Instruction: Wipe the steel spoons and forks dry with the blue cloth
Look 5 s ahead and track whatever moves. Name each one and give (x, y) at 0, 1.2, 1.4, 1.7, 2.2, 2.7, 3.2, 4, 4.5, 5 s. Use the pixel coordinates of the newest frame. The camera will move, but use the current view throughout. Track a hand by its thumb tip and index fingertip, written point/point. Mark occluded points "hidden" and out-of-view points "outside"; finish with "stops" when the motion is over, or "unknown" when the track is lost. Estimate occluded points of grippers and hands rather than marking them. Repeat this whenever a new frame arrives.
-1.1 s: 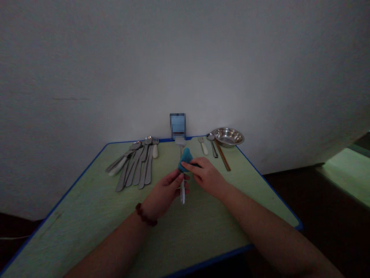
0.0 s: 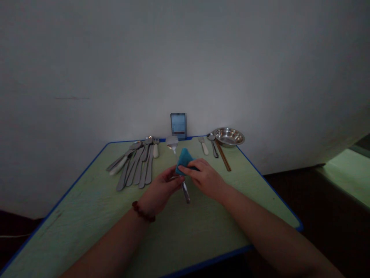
long steel spoon: (179, 168) (173, 176) (171, 173) (167, 171) (168, 171) (169, 172) (163, 168) (155, 165) (156, 165) (165, 169)
blue cloth: (184, 161) (180, 169) (179, 171) stops
left hand: (186, 178)/(187, 168) (174, 171)/(174, 170) (173, 169)/(170, 171) (168, 166)/(165, 169) (170, 167)/(167, 169) (170, 168)/(168, 168) (163, 164)/(163, 165) (155, 161)/(155, 161) (155, 162)/(156, 163) (164, 165)/(162, 166)
right hand: (190, 174)/(178, 168) (184, 183)/(173, 179) (184, 184)/(173, 180) (185, 184)/(174, 182) (185, 182)/(174, 180) (185, 182)/(173, 179) (187, 183)/(174, 180) (189, 182)/(177, 181) (189, 182)/(177, 181) (187, 183)/(174, 182)

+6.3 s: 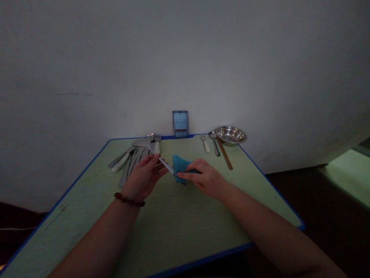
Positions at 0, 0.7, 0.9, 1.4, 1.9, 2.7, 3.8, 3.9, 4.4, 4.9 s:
long steel spoon: (160, 159) (156, 157) (156, 156) (160, 160) (163, 163) (177, 173) (187, 178) (187, 179) (183, 177) (183, 177)
blue cloth: (181, 168) (182, 168) (182, 168) (181, 170) (182, 168) (191, 163) (188, 155) (188, 155) (184, 160) (183, 161)
left hand: (160, 159)/(160, 158) (157, 156)/(158, 156) (155, 156)/(158, 155) (159, 157)/(159, 156) (161, 159)/(162, 158) (179, 169)/(179, 167) (189, 181)/(189, 171) (189, 181)/(189, 171) (186, 177)/(187, 170) (186, 178)/(186, 173)
right hand: (190, 177)/(178, 175) (191, 176)/(179, 176) (192, 176)/(180, 174) (193, 174)/(180, 173) (193, 173)/(181, 171) (200, 162)/(194, 152) (193, 169)/(184, 157) (192, 169)/(184, 158) (190, 174)/(181, 164) (190, 175)/(180, 164)

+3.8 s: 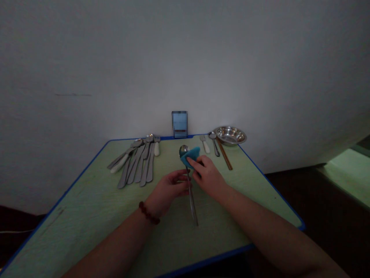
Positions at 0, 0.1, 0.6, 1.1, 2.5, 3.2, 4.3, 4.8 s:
long steel spoon: (189, 181) (189, 181) (186, 180) (186, 180) (184, 178) (179, 173) stops
blue cloth: (190, 157) (190, 157) (187, 162) (185, 163) (185, 163) (183, 166) stops
left hand: (192, 183)/(191, 173) (192, 183)/(191, 173) (189, 179)/(189, 172) (189, 180)/(189, 175) (187, 177)/(189, 171) (177, 169)/(181, 167) (177, 169)/(182, 167) (176, 168)/(178, 165)
right hand: (195, 171)/(186, 159) (195, 171)/(186, 160) (192, 176)/(183, 166) (192, 177)/(182, 166) (192, 178)/(181, 168) (188, 181)/(179, 171) (188, 181)/(179, 172) (186, 183)/(177, 175)

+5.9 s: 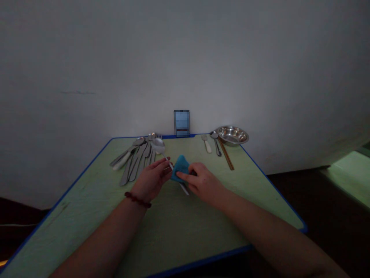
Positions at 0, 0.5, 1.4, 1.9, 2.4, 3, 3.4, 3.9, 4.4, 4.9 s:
left hand: (170, 163)/(171, 159) (173, 165)/(176, 162) (170, 163)/(172, 159) (168, 161)/(169, 157) (171, 163)/(172, 160) (174, 164)/(175, 161) (169, 161)/(170, 158) (164, 159)/(164, 156) (165, 159)/(165, 157) (168, 162)/(168, 158)

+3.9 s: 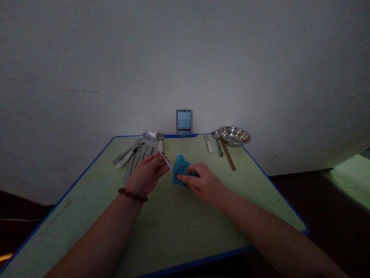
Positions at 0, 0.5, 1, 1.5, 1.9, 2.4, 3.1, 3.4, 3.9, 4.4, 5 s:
long steel spoon: (165, 158) (165, 158) (169, 161) (168, 161) (164, 158) (157, 154) (158, 155) (163, 156) (171, 161) (180, 172) (181, 173)
blue cloth: (181, 169) (181, 169) (179, 168) (179, 168) (180, 169) (181, 169) (189, 169) (190, 168) (189, 165) (195, 157) (191, 160)
left hand: (164, 157)/(165, 155) (165, 158)/(165, 155) (168, 160)/(168, 157) (168, 159)/(169, 157) (163, 156)/(164, 154) (155, 153)/(156, 151) (156, 152)/(157, 150) (162, 155)/(162, 152) (171, 159)/(172, 157) (182, 166)/(185, 162) (184, 167)/(185, 167)
right hand: (188, 182)/(178, 177) (188, 181)/(177, 176) (187, 181)/(176, 176) (187, 181)/(176, 176) (188, 182)/(176, 178) (190, 182)/(178, 179) (197, 168)/(193, 159) (196, 165)/(195, 161) (196, 163)/(197, 155) (202, 157)/(203, 148) (196, 165)/(196, 156)

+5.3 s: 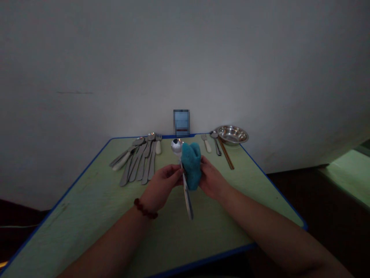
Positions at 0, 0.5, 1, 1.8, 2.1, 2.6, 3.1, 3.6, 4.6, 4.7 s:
long steel spoon: (184, 176) (187, 179) (191, 179) (197, 168) (204, 161) (204, 161) (204, 161) (203, 159) (202, 156) (202, 155)
blue cloth: (191, 164) (191, 169) (191, 170) (199, 162) (206, 156) (207, 155) (205, 156) (203, 158) (200, 161) (199, 162)
left hand: (187, 170)/(187, 170) (190, 174)/(188, 177) (191, 184)/(194, 181) (195, 185)/(192, 182) (196, 191)/(194, 190) (195, 192)/(194, 196) (195, 190)/(195, 193) (196, 189)/(196, 190) (197, 186)/(195, 186) (197, 186)/(195, 186)
right hand: (198, 161)/(192, 160) (189, 166)/(188, 166) (189, 167)/(188, 164) (201, 157)/(200, 155) (209, 150)/(207, 147) (210, 150)/(210, 145) (208, 151)/(207, 149) (206, 154)/(205, 152) (201, 157)/(200, 155) (201, 157)/(200, 155)

